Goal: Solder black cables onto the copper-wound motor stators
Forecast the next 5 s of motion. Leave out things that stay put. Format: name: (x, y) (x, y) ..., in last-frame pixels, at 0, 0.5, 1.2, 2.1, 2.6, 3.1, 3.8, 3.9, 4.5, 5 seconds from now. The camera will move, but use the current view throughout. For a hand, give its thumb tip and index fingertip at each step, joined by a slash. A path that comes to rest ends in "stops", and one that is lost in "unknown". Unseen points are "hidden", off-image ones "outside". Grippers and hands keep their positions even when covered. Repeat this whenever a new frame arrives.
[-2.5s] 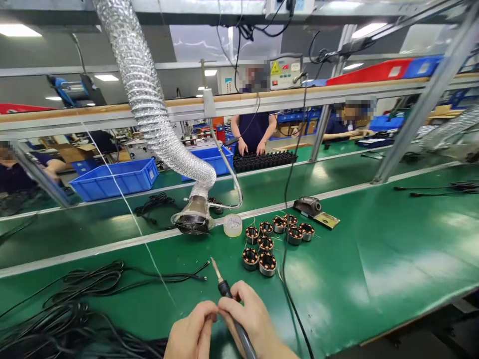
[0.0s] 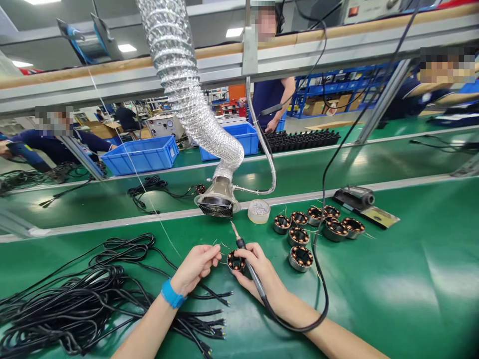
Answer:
gray soldering iron: (249, 264) (250, 265) (250, 263) (234, 254) (233, 259) (234, 259) (260, 259) stops
copper-wound motor stator: (237, 262) (236, 263) (235, 262) (224, 258) stops
thin silver solder wire: (138, 179) (138, 179) (138, 179) (135, 180) (137, 182) (143, 190) (139, 192) stops
left hand: (222, 245)/(221, 260) (218, 241)/(222, 250) (224, 299)/(223, 291) (215, 258)/(217, 256) (214, 253)/(214, 257) (217, 259)/(216, 265) (213, 247)/(210, 254) stops
right hand: (240, 271)/(234, 256) (242, 274)/(233, 257) (240, 272)/(234, 254) (220, 253)/(217, 244) (219, 259)/(217, 246) (224, 257)/(217, 247) (240, 249)/(235, 251) stops

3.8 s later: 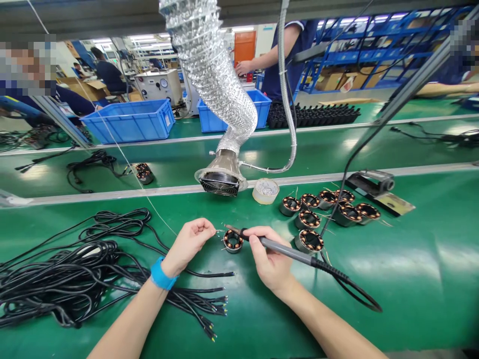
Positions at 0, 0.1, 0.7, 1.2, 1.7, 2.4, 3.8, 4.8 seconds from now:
gray soldering iron: (275, 246) (275, 249) (270, 248) (274, 248) (269, 248) (273, 249) (235, 243) (247, 245)
left hand: (218, 228)/(214, 235) (218, 228)/(214, 235) (220, 229)/(215, 236) (220, 229)/(215, 235) (220, 228)/(215, 235) (219, 229)/(214, 235) (222, 233)/(220, 242) (225, 236)/(218, 245)
right hand: (252, 233)/(245, 235) (250, 237)/(242, 239) (247, 238)/(239, 241) (251, 237)/(243, 238) (246, 238)/(239, 240) (250, 238)/(243, 240) (228, 241)/(215, 227) (237, 237)/(229, 226)

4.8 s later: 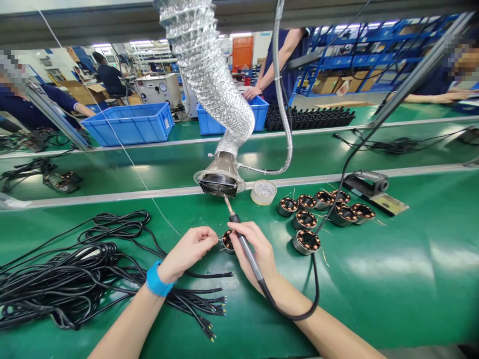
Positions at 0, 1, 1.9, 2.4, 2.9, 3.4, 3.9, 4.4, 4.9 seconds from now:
gray soldering iron: (245, 244) (276, 264) (248, 252) (233, 245) (233, 249) (240, 244) (250, 250) (269, 279) (268, 278)
thin silver solder wire: (131, 161) (133, 163) (133, 163) (132, 162) (137, 162) (139, 163) stops
right hand: (235, 237)/(228, 226) (254, 251)/(245, 254) (236, 244)/(228, 234) (227, 241)/(214, 228) (229, 246)/(217, 234) (231, 239)/(223, 226) (238, 241)/(232, 233) (248, 264)/(238, 268) (249, 261)/(237, 265)

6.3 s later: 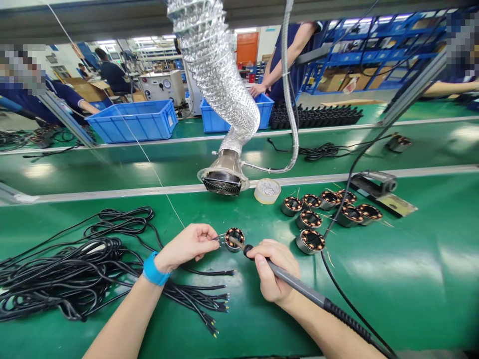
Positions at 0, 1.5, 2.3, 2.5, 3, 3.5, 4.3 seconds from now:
gray soldering iron: (280, 272) (284, 274) (328, 262) (322, 256) (282, 253) (253, 244) (260, 242)
copper-wound motor stator: (234, 240) (236, 240) (229, 231) (224, 209) (222, 202) stops
copper-wound motor stator: (310, 241) (310, 241) (310, 241) (310, 241) (272, 248) (242, 241) (247, 240)
black cable: (126, 222) (128, 222) (145, 219) (133, 223) (127, 223) stops
thin silver solder wire: (148, 160) (144, 158) (150, 146) stops
left hand: (223, 243)/(217, 243) (223, 229)/(214, 240) (229, 213)/(220, 216) (221, 194)/(215, 198) (222, 220)/(217, 229) (232, 229)/(240, 227) (233, 228)/(232, 235)
right hand: (259, 256)/(249, 258) (262, 256)/(251, 257) (319, 254)/(314, 234) (319, 253)/(313, 233) (275, 252)/(266, 239) (245, 248)/(235, 233) (246, 249)/(244, 227)

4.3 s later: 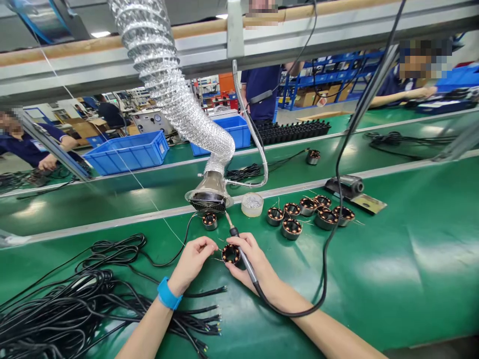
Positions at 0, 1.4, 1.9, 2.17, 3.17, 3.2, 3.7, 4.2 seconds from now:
gray soldering iron: (243, 254) (244, 256) (245, 251) (237, 253) (234, 255) (234, 255) (227, 260) (229, 257)
copper-wound motor stator: (231, 254) (229, 254) (231, 251) (221, 253) (224, 255) (223, 255) (217, 260) (221, 257)
black cable: (204, 293) (204, 293) (186, 276) (187, 275) (190, 262) (190, 262) (190, 274) (187, 270)
thin silver solder wire: (135, 177) (135, 177) (135, 177) (127, 189) (139, 187) stops
left hand: (218, 244)/(218, 252) (215, 242)/(216, 264) (215, 260)/(213, 270) (211, 252)/(213, 264) (209, 253)/(210, 258) (210, 254)/(209, 259) (214, 264)/(216, 268) (210, 256)/(209, 264)
right hand: (232, 263)/(227, 242) (232, 262)/(227, 243) (232, 257)/(230, 239) (224, 261)/(219, 239) (215, 255)/(217, 239) (215, 256)/(216, 239) (214, 260)/(208, 246) (217, 255)/(209, 243)

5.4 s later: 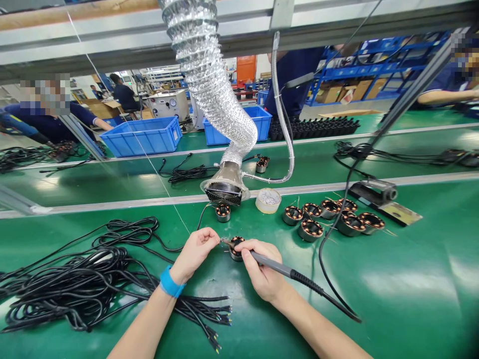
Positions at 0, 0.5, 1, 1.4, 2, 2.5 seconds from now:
gray soldering iron: (266, 260) (270, 259) (268, 258) (245, 252) (238, 251) (273, 260)
right hand: (244, 250)/(236, 252) (251, 247)/(242, 250) (249, 246)/(240, 249) (235, 246)/(226, 235) (233, 247)/(219, 233) (252, 246)/(245, 247)

